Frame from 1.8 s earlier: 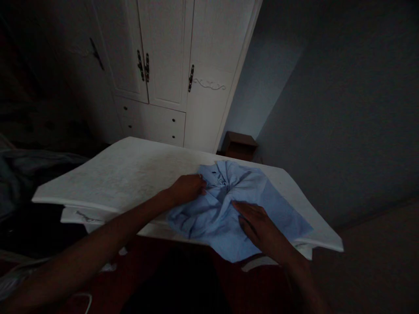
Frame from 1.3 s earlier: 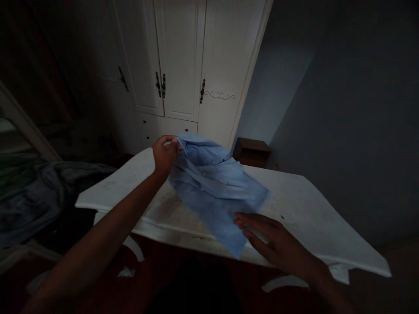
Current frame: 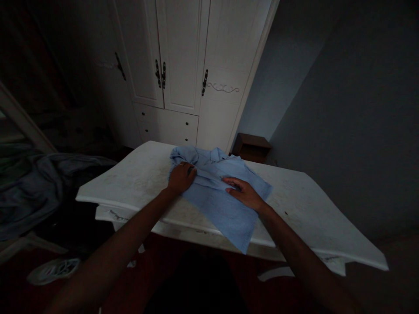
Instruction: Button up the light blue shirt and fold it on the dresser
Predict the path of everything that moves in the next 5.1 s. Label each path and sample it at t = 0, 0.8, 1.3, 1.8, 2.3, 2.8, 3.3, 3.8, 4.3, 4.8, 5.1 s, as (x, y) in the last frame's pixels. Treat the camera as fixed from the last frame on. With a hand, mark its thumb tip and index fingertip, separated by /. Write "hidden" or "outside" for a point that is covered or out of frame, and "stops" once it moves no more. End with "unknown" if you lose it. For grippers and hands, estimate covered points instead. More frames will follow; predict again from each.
light blue shirt: (219, 188) (221, 186) (221, 191) (214, 202) (213, 198) (217, 196) (209, 198) (212, 199) stops
left hand: (195, 169)/(194, 168) (196, 168)/(196, 170) (179, 164)/(184, 169) (179, 197)/(179, 194) (186, 186)/(182, 178) (182, 181)/(181, 179) (142, 170)/(146, 168) (191, 198)/(193, 185) (190, 193)/(189, 191) stops
right hand: (226, 189)/(222, 180) (244, 187)/(245, 185) (188, 241)/(180, 222) (202, 199)/(189, 184) (230, 192)/(220, 188) (240, 210)/(230, 205) (256, 210)/(246, 208) (235, 271)/(214, 255) (236, 256)/(219, 247) (234, 259)/(217, 250) (233, 259)/(217, 250)

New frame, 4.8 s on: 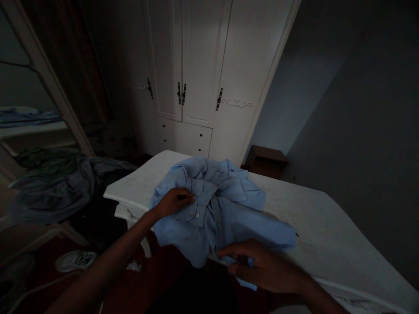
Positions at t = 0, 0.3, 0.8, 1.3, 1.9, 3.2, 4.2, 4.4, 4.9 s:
light blue shirt: (215, 209) (215, 210) (216, 212) (220, 219) (220, 216) (216, 213) (215, 216) (217, 217) (214, 212)
left hand: (194, 199)/(194, 200) (195, 199)/(194, 201) (209, 188)/(207, 195) (247, 192)/(248, 198) (206, 190)/(213, 184) (162, 176)/(166, 171) (186, 198)/(188, 188) (185, 198)/(188, 190) (178, 198)/(183, 192)
right hand: (230, 270)/(215, 260) (230, 271)/(215, 259) (227, 263)/(214, 239) (236, 229)/(235, 230) (241, 203)/(256, 180) (281, 197)/(284, 181) (236, 214)/(229, 206) (236, 213)/(233, 212) (258, 195)/(256, 197)

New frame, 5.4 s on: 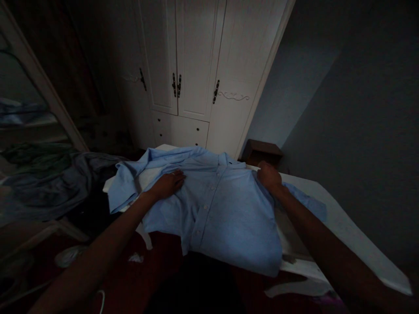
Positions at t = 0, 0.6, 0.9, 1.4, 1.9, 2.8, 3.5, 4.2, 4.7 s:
left hand: (182, 181)/(186, 178) (192, 246)/(186, 246) (196, 242)/(188, 233) (194, 243)/(196, 247) (204, 248)/(203, 255) (218, 233)/(218, 227) (216, 228)/(220, 225) (220, 235)/(222, 232) (218, 233)/(222, 228)
right hand: (261, 169)/(258, 167) (219, 213)/(216, 208) (223, 207)/(219, 205) (224, 212)/(217, 207) (216, 253)/(209, 250) (224, 226)/(221, 238) (224, 223)/(217, 223) (225, 229)/(220, 221) (224, 229)/(220, 219)

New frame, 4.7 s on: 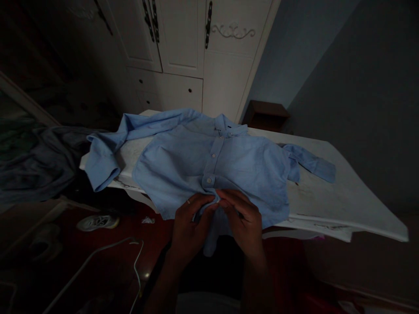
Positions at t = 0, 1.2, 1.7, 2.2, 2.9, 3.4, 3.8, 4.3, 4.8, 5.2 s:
left hand: (214, 205)/(218, 201) (215, 205)/(221, 201) (175, 199)/(180, 204) (217, 195)/(212, 184) (214, 182)/(211, 178) (217, 185)/(217, 179) (211, 181)/(213, 179) (213, 181)/(212, 182) (218, 187)/(217, 181) (215, 184)/(217, 179)
right hand: (221, 201)/(215, 191) (224, 200)/(218, 195) (251, 195)/(246, 195) (246, 204)/(242, 202) (211, 184)/(214, 178) (220, 181)/(215, 186) (216, 183)/(214, 186) (218, 184)/(215, 184) (221, 181)/(216, 184) (222, 181)/(218, 168)

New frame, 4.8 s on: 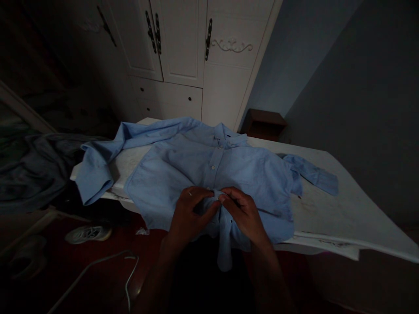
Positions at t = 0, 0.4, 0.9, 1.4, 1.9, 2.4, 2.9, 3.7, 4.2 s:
left hand: (217, 202)/(216, 196) (214, 198)/(216, 192) (212, 198)/(216, 192) (213, 197)/(215, 192) (212, 200)/(213, 197) (214, 203)/(215, 199) (212, 200)/(215, 196) (214, 200)/(213, 195) (206, 196)/(211, 196)
right hand: (221, 196)/(216, 199) (221, 196)/(217, 181) (223, 197)/(211, 189) (220, 194)/(212, 192) (221, 196)/(216, 194) (221, 198)/(218, 197) stops

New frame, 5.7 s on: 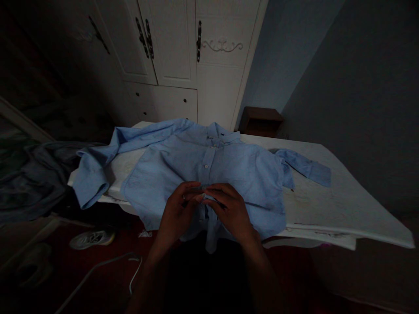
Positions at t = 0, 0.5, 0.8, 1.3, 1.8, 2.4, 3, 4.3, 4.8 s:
light blue shirt: (206, 176) (204, 176) (203, 177) (201, 173) (200, 172) (198, 171) (198, 171) (199, 167) (201, 169)
left hand: (202, 195)/(201, 186) (193, 197)/(198, 193) (191, 197)/(190, 190) (205, 191)/(207, 173) (204, 187)/(203, 179) (199, 183)/(205, 182) (199, 181)/(205, 183) (209, 175)/(206, 174) (205, 167)/(205, 157)
right hand: (204, 200)/(198, 192) (214, 195)/(207, 193) (220, 195)/(218, 197) (201, 189)/(203, 180) (206, 183)/(204, 171) (204, 179)/(197, 172) (205, 179)/(198, 180) (217, 176)/(221, 179) (214, 164)/(216, 170)

